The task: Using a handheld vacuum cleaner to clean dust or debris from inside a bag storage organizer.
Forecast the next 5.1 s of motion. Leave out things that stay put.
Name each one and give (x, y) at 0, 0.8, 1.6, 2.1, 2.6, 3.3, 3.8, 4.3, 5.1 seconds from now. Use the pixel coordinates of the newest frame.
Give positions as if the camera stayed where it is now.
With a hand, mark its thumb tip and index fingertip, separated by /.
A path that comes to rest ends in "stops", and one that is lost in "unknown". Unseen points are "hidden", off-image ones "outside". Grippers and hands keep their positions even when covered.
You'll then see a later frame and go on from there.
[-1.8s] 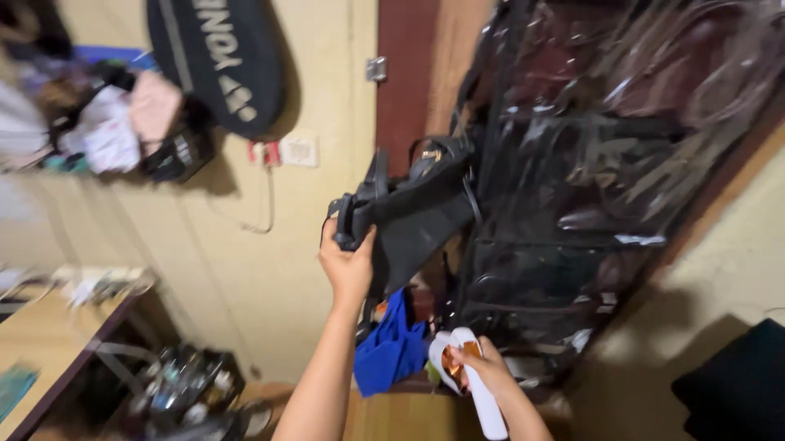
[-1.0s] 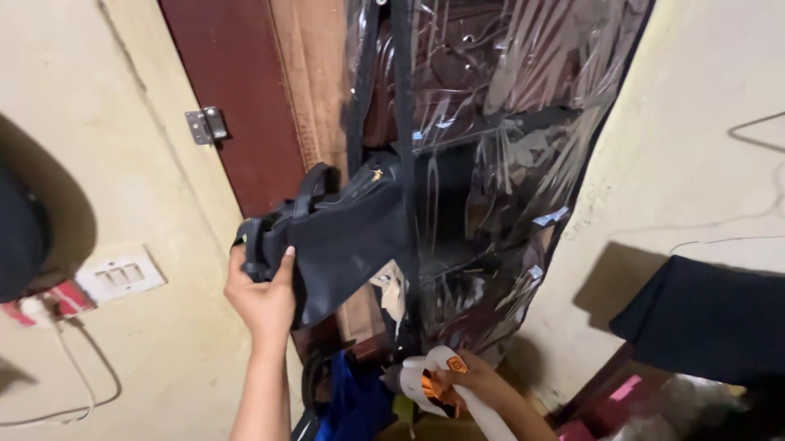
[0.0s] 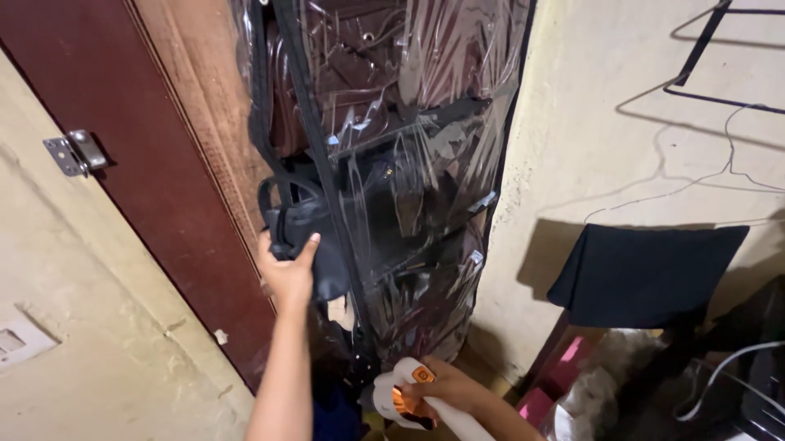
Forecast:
white and copper handheld vacuum: (408, 394) (398, 399) (438, 406) (464, 425) (446, 434) (394, 339) (406, 333) (399, 337) outside
black leather handbag: (343, 230) (342, 227) (346, 247) (324, 252) stops
black bag with beige strap: (357, 317) (357, 317) (357, 317) (357, 317) (345, 325) (329, 335) (313, 347) (288, 408) outside
black and clear hanging bag organizer: (399, 190) (399, 190) (399, 190) (399, 190) (399, 190) (393, 188) (413, 177) (409, 179) (419, 195)
left hand: (317, 234)/(294, 224) (329, 260)/(293, 245) (338, 302)/(300, 286) (346, 347)/(330, 334) (356, 311)/(339, 299) (342, 320)/(332, 311) (305, 352)/(290, 321) (250, 434)/(240, 430) outside
right hand: (405, 385)/(406, 374) (392, 395)/(396, 383) (443, 404)/(439, 389) (470, 422)/(466, 405) (452, 432)/(465, 410) (357, 326)/(398, 326) (386, 323)/(412, 319) (379, 329)/(403, 324) outside

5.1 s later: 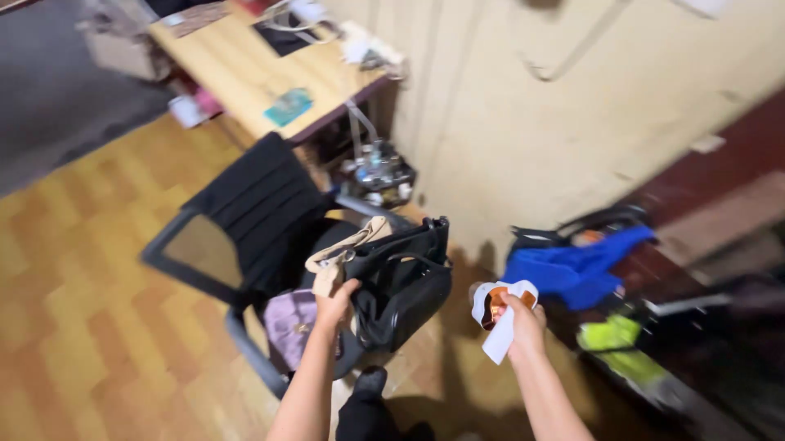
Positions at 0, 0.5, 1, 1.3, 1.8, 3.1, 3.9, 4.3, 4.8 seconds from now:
white and copper handheld vacuum: (500, 310) (472, 299) (665, 377) (751, 401) (755, 395) (714, 335) (619, 283) (470, 228) (391, 235)
black leather handbag: outside outside outside outside outside outside (580, 161) (388, 170) (319, 216)
black bag with beige strap: (395, 282) (315, 213) stops
maroon leather bag: outside outside outside outside outside outside (529, 225) (356, 236) (307, 298)
left hand: (358, 281)/(346, 271) (368, 246)/(352, 227) (642, 287)/(652, 278) (784, 300)/outside (778, 291)/outside outside (501, 163)/(507, 154) (346, 190)/(350, 178) (294, 248)/(262, 240)
right hand: (504, 295)/(508, 295) (481, 283)/(485, 284) (698, 363)/(685, 370) (779, 382)/(759, 390) (779, 375)/(764, 383) (751, 311)/(738, 327) (625, 253)/(634, 267) (473, 205)/(480, 210) (387, 215)/(392, 218)

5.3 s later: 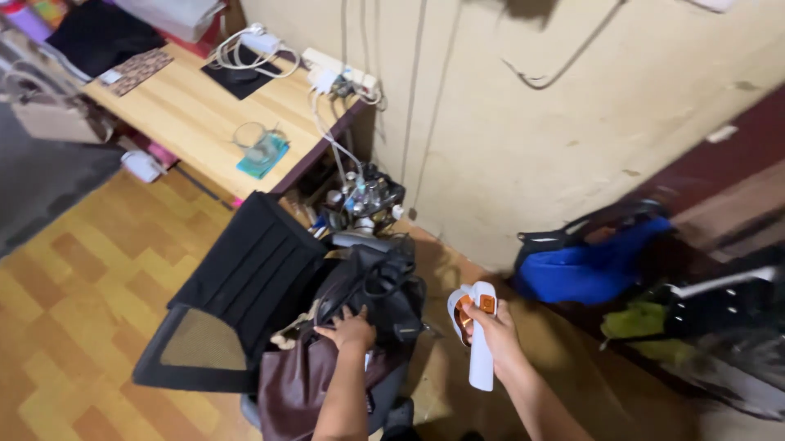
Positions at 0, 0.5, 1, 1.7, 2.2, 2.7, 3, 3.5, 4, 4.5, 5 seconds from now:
white and copper handheld vacuum: (475, 321) (641, 311) (725, 309) (719, 216) outside (719, 184) (707, 169) (744, 175) (726, 157) outside outside
black leather handbag: (380, 292) (430, 317) (430, 317) hidden hidden hidden hidden hidden hidden hidden hidden
black and clear hanging bag organizer: (718, 337) (718, 337) (718, 337) (718, 337) outside outside outside outside outside outside outside
left hand: (376, 328)/(367, 304) (597, 334)/(599, 335) (640, 290)/(631, 310) (667, 176)/(652, 198) (771, 190)/(756, 209) (676, 131)/(664, 151) (664, 116)/(648, 138) (697, 138)/(693, 152) (686, 109)/(678, 126) outside outside
right hand: (468, 303)/(479, 301) (603, 345)/(615, 333) outside outside outside outside outside outside outside outside outside

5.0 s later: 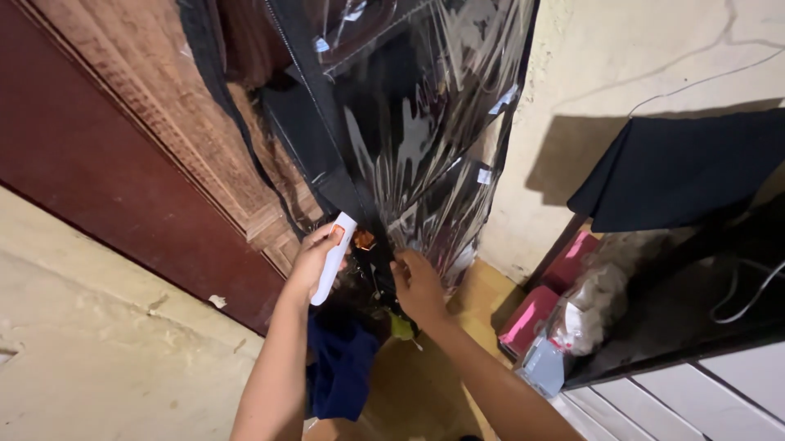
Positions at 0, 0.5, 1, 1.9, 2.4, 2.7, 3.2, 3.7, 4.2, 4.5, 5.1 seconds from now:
white and copper handheld vacuum: (347, 241) (348, 242) (310, 264) (236, 343) (316, 283) (352, 254) (364, 248) (314, 284) (236, 356) (275, 339) (374, 264)
black and clear hanging bag organizer: (399, 116) (398, 121) (405, 126) (429, 122) (428, 116) (412, 118) (410, 122) (412, 125) (428, 125) (423, 124) (408, 122)
left hand: (340, 230)/(349, 227) (331, 239)/(341, 235) (255, 282)/(270, 283) (167, 380)/(191, 372) (276, 308)/(291, 303) (325, 271)/(336, 266) (356, 237)/(365, 235) (262, 301)/(276, 295) (157, 393)/(180, 380) (206, 365)/(225, 356) (340, 283)/(349, 281)

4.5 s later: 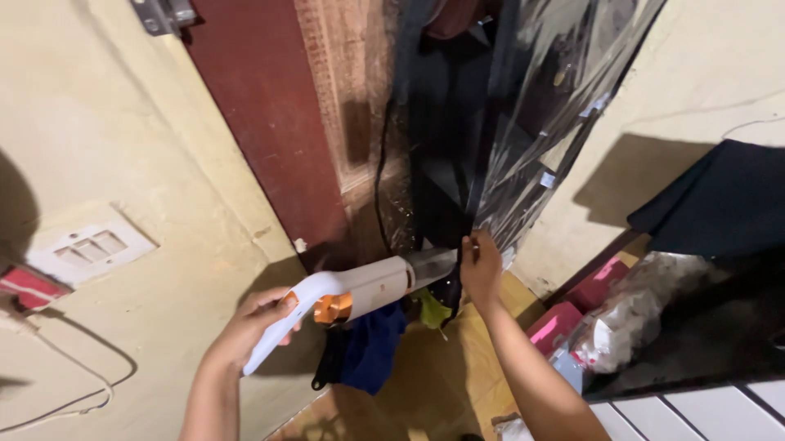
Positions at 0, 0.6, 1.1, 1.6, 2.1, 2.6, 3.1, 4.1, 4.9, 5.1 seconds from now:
white and copper handheld vacuum: (353, 290) (446, 240) (459, 233) (366, 284) (375, 267) (437, 225) (420, 235) (373, 277) (440, 228) (417, 233)
left hand: (292, 301)/(305, 297) (411, 252)/(418, 253) (432, 239)/(439, 238) (299, 291)/(310, 291) (317, 280)/(327, 280) (411, 222)/(417, 229) (384, 237)/(392, 241) (317, 292)/(328, 289) (431, 227)/(430, 216) (389, 242)/(391, 237)
right hand: (466, 237)/(470, 235) (471, 241)/(472, 242) (477, 243)/(478, 243) (466, 244)/(469, 244) (465, 245)/(470, 244) (466, 247)/(469, 246) (467, 246)/(471, 245) (462, 246)/(464, 250) (470, 254)/(471, 254) (469, 254)/(471, 254)

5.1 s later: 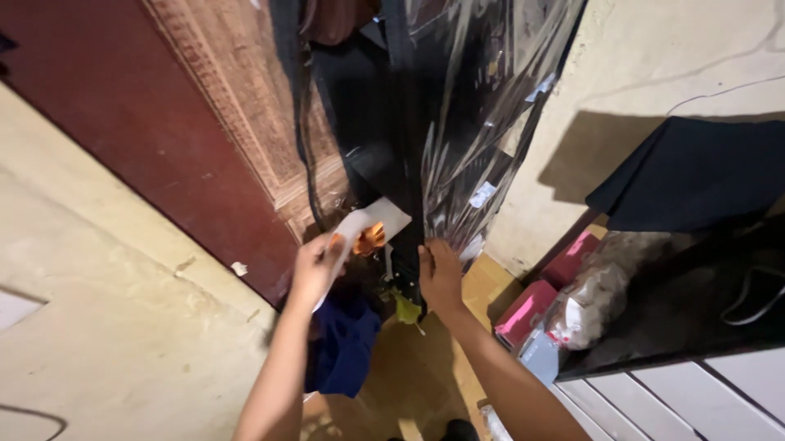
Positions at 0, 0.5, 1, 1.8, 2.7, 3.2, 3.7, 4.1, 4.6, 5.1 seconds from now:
white and copper handheld vacuum: (370, 229) (272, 289) (296, 285) (399, 240) (337, 315) (359, 267) (291, 334) (329, 303) (358, 264) (367, 232)
black and clear hanging bag organizer: (435, 110) (439, 116) (453, 102) (457, 99) (457, 109) (461, 104) (460, 108) (454, 107) (450, 103) (438, 109)
left hand: (341, 241)/(345, 235) (199, 319)/(215, 314) (230, 309)/(245, 301) (354, 264)/(364, 263) (268, 358)/(279, 341) (309, 297)/(315, 287) (225, 407)/(228, 383) (279, 363)/(277, 338) (314, 308)/(313, 291) (333, 253)/(336, 240)
right hand: (422, 247)/(424, 246) (417, 242)/(421, 241) (413, 238)/(418, 238) (456, 266)/(454, 253) (428, 278)/(427, 264) (441, 288)/(440, 275) (408, 270)/(416, 257) (409, 250)/(417, 248) (420, 251)/(424, 253) (435, 247)/(437, 245)

